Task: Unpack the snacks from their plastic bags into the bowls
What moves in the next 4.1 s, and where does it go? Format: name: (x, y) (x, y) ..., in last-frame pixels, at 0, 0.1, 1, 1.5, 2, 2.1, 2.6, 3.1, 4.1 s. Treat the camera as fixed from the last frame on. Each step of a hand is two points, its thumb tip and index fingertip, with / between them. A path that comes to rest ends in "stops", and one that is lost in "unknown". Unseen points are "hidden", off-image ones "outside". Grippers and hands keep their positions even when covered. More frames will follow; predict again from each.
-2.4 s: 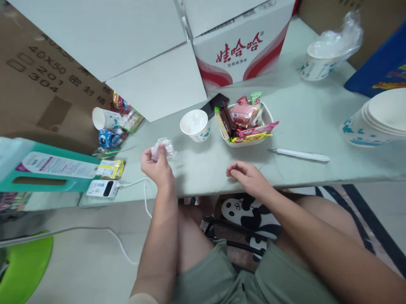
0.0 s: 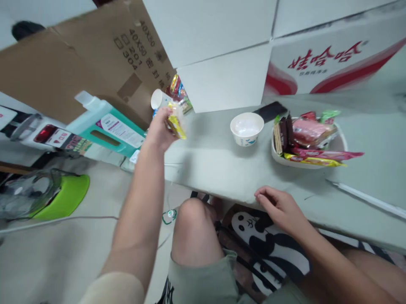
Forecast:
yellow snack packet: (176, 122) (193, 117) (254, 166) (259, 158) (272, 175) (279, 180) (276, 178) (270, 175) (268, 173)
clear plastic wrap: (176, 121) (194, 115) (256, 167) (259, 158) (272, 175) (279, 180) (273, 178) (259, 170) (268, 168)
white utility knife: (369, 199) (369, 199) (381, 196) (278, 173) (328, 188) (341, 190) (355, 197) stops
left hand: (174, 113)/(174, 118) (178, 105)/(186, 110) (255, 170)/(259, 150) (264, 170)/(251, 148) (260, 169)/(248, 157) (260, 173)/(251, 157) (268, 176)/(267, 179) (248, 157)/(244, 159) (241, 153)/(234, 145)
right hand: (257, 193)/(257, 201) (257, 192)/(257, 199) (375, 202)/(360, 202) (279, 181)/(277, 181) (330, 194)/(328, 189) (343, 191)/(341, 185) (279, 191)/(275, 187) (272, 191)/(270, 178) (343, 186)/(336, 185)

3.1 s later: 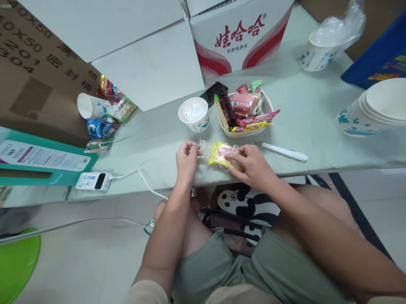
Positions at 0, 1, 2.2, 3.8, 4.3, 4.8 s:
yellow snack packet: (223, 155) (218, 154) (218, 154) (317, 102) (273, 92) (264, 71)
clear plastic wrap: (214, 154) (222, 149) (214, 162) (225, 171) (223, 164) (218, 165)
left hand: (201, 145)/(199, 148) (194, 143)/(186, 138) (187, 158)/(189, 154) (176, 145)/(173, 149) (179, 142)/(174, 148) (180, 142)/(175, 148)
right hand: (229, 168)/(225, 158) (269, 145)/(266, 146) (226, 178)/(232, 178) (290, 109)/(306, 70) (263, 88)/(275, 70) (261, 71)/(261, 51)

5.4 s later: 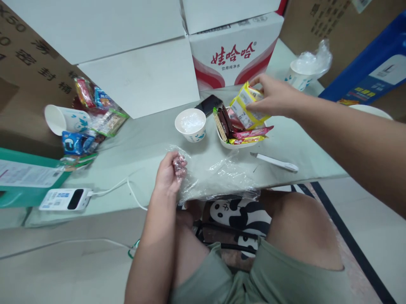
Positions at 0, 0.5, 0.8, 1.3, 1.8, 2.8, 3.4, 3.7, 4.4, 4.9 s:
yellow snack packet: (248, 106) (254, 111) (253, 114) (248, 118) stops
clear plastic wrap: (217, 177) (217, 178) (217, 177) (218, 176) (214, 178) (215, 179) (219, 171) (235, 168) (232, 169) (233, 173)
left hand: (179, 153)/(175, 159) (178, 153)/(175, 159) (178, 153)/(175, 158) (178, 153)/(176, 158) (177, 153)/(172, 161) (185, 154)/(183, 156) (173, 148)/(174, 152) (205, 168)/(200, 159) (200, 174)/(195, 151) (193, 166)/(188, 149)
right hand: (246, 110)/(249, 87) (258, 115)/(248, 98) (254, 108)/(250, 101) (242, 117)/(237, 108) (250, 129)/(246, 125) (242, 162)/(241, 164) (253, 155)/(254, 158) (269, 139)/(271, 144) (273, 141)/(271, 142) (268, 151)/(269, 149)

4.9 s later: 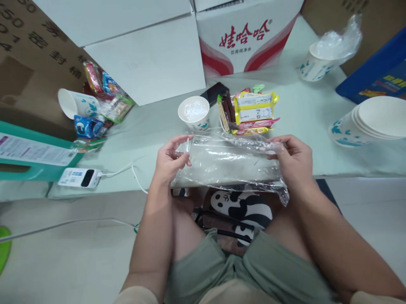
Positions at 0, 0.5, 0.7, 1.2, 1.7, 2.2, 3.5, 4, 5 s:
clear plastic wrap: (231, 164) (226, 164) (227, 170) (233, 171) (235, 165) (237, 167) (226, 156) (220, 152) (233, 161)
left hand: (191, 155)/(188, 137) (186, 163)/(190, 137) (186, 164)/(189, 145) (179, 152)/(179, 139) (190, 151)/(183, 139) (189, 148)/(186, 139) (185, 141)/(180, 138) (181, 137)/(176, 142) (207, 140)/(212, 143)
right hand: (270, 144)/(271, 142) (267, 155)/(260, 151) (281, 135)/(278, 140) (282, 155)/(284, 127) (279, 150)/(276, 145) (285, 148)/(283, 148) (260, 153)/(272, 133) (283, 142)/(288, 135) (240, 155)/(239, 155)

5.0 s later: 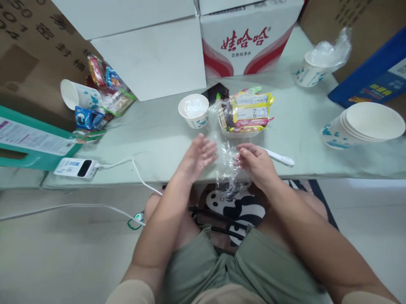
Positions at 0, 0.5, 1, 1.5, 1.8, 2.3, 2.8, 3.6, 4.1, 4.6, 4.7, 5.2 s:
clear plastic wrap: (228, 156) (223, 165) (222, 162) (224, 167) (223, 161) (193, 135) (199, 113) hidden hidden hidden hidden hidden
green-edged snack packet: (120, 101) (120, 101) (120, 101) (120, 101) (120, 101) (120, 101) (120, 101) (122, 97) (135, 95) (158, 92) (213, 134) (224, 156)
clear plastic wrap: (120, 101) (120, 101) (120, 101) (120, 101) (120, 101) (120, 101) (120, 101) (122, 97) (130, 87) (148, 68) (214, 125) (224, 152)
left hand: (204, 133)/(210, 139) (215, 154)/(216, 153) (216, 158)/(216, 150) (213, 156)/(211, 156) (210, 154)/(210, 153) (193, 128)/(192, 132) (195, 115)/(199, 114) (131, 109)/(125, 98) unknown
right hand: (235, 150)/(235, 151) (237, 155)/(233, 151) (229, 159)/(233, 147) (237, 158)/(236, 155) (232, 158)/(236, 153) (232, 150)/(228, 149) (227, 153)/(226, 153) (218, 159)/(220, 163) (215, 158)/(218, 160) (222, 160)/(221, 156) (229, 164)/(224, 148) (230, 151)/(223, 144)

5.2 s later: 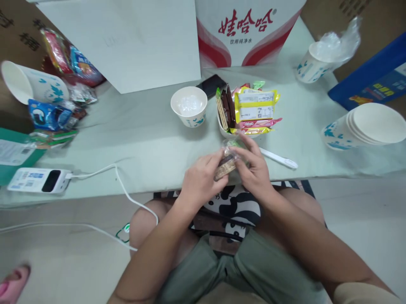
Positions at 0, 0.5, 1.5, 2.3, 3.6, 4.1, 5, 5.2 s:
white utility knife: (277, 158) (277, 158) (279, 159) (294, 151) (298, 146) stops
green-edged snack packet: (227, 162) (217, 156) (221, 152) (220, 156) (232, 158) stops
clear plastic wrap: (227, 159) (215, 150) (221, 151) (218, 152) (239, 155) (235, 156) (249, 155) (249, 155)
left hand: (223, 174)/(227, 150) (209, 161)/(204, 143) (222, 158)/(220, 154) (212, 155)/(206, 146) (201, 152)/(194, 145) (190, 145)/(188, 143) (240, 136)/(257, 104) (238, 136)/(253, 102)
right hand: (233, 157)/(225, 149) (225, 173)/(218, 152) (279, 170)/(275, 171) (295, 162)/(290, 158) (297, 153)/(293, 144) (284, 152)/(279, 148) (281, 129)/(279, 123) (278, 128)/(277, 121)

